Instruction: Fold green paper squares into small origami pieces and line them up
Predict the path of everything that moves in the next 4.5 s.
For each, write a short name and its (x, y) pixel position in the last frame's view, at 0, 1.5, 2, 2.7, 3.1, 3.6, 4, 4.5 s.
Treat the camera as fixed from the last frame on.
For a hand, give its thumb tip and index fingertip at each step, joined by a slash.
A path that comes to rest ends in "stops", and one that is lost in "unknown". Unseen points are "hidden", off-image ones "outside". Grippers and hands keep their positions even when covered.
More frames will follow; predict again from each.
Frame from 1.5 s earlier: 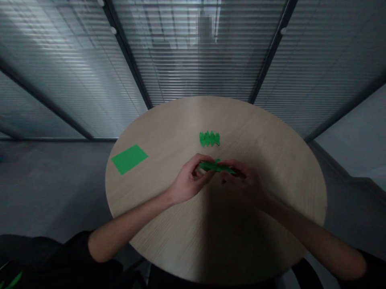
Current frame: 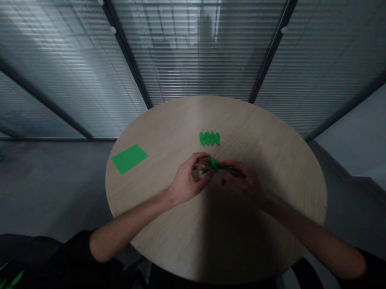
partly folded green origami paper: (215, 166) (217, 171) (219, 172) (220, 173) (219, 173) (219, 172) (221, 173) (221, 170)
left hand: (211, 171)/(211, 159) (208, 176)/(208, 171) (213, 176)/(216, 174) (212, 172)/(212, 170) stops
right hand: (221, 173)/(217, 167) (224, 173)/(223, 171) stops

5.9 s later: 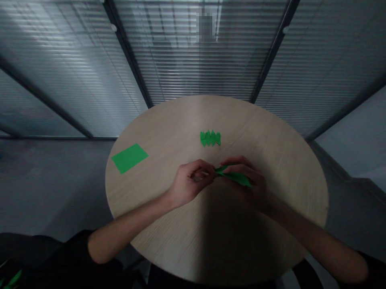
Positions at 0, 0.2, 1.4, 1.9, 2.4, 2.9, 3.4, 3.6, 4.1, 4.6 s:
left hand: (215, 177)/(212, 175) (216, 176)/(214, 172) (217, 176)/(213, 175) (215, 175)/(210, 177) (212, 172)/(207, 174) (213, 172)/(207, 172) (214, 174)/(209, 175) (215, 175)/(209, 176) (218, 176)/(210, 170) (223, 176)/(223, 179)
right hand: (225, 178)/(223, 175) (225, 176)/(224, 176) (227, 174)/(226, 173) (226, 172)/(226, 172) (226, 176)/(226, 173) (226, 174)/(226, 172) (226, 172)/(226, 172) (227, 170)/(227, 171) (227, 171)/(231, 171) (227, 174)/(231, 174)

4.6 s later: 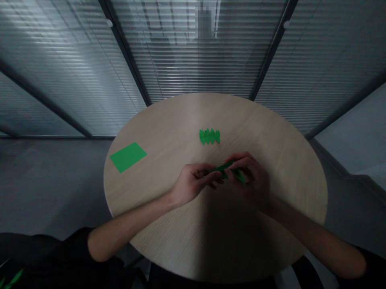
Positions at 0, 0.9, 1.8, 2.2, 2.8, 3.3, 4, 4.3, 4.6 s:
partly folded green origami paper: (229, 170) (231, 172) (233, 172) (233, 173) (232, 173) (232, 173) (227, 172) (224, 172) (221, 172)
left hand: (222, 174)/(223, 177) (222, 176)/(225, 179) (223, 177)/(224, 176) (220, 172)/(224, 181) (220, 171)/(223, 179) (213, 165)/(222, 180) (220, 176)/(218, 179) (218, 178)/(218, 180) (217, 176)/(214, 181)
right hand: (226, 171)/(230, 172) (226, 170)/(231, 171) (226, 171)/(228, 165) (226, 171)/(228, 167) (227, 171)/(229, 166) (227, 169)/(228, 165) (222, 176)/(224, 167) (221, 180)/(222, 167) (223, 177)/(222, 170)

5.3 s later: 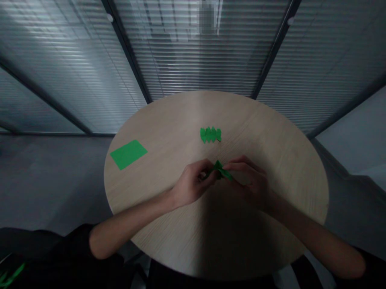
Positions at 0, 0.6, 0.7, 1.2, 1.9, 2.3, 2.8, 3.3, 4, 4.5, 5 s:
partly folded green origami paper: (220, 170) (219, 171) (218, 171) (220, 170) (215, 167) (211, 171) (208, 170) (207, 170) (205, 170) stops
left hand: (217, 172)/(215, 178) (216, 173)/(211, 180) (216, 174)/(210, 180) (218, 172)/(216, 179) (217, 173)/(213, 158) (220, 176)/(220, 172) (218, 174)/(217, 171) (216, 174)/(214, 171) (215, 172)/(212, 171) (214, 169)/(211, 168) (214, 168)/(210, 168)

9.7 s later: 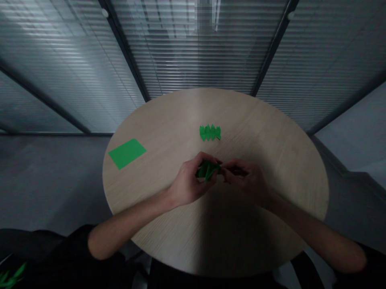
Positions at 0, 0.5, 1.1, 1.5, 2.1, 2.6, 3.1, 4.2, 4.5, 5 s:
partly folded green origami paper: (208, 169) (209, 171) (211, 171) (213, 173) (216, 174) (213, 165) (213, 164) (221, 167) stops
left hand: (215, 176)/(217, 165) (216, 180)/(218, 166) (218, 181)/(221, 164) (218, 183)/(224, 166) (217, 186)/(228, 165) (215, 172)/(220, 155) (211, 161)/(212, 161) (217, 170)/(218, 170) (216, 170)/(217, 168) (216, 168)/(205, 162)
right hand: (220, 171)/(219, 173) (218, 172)/(216, 175) (219, 173)/(217, 172) (219, 173)/(216, 175) (219, 174)/(218, 174) (219, 169)/(217, 171) (221, 168)/(221, 157) (223, 172)/(223, 170) stops

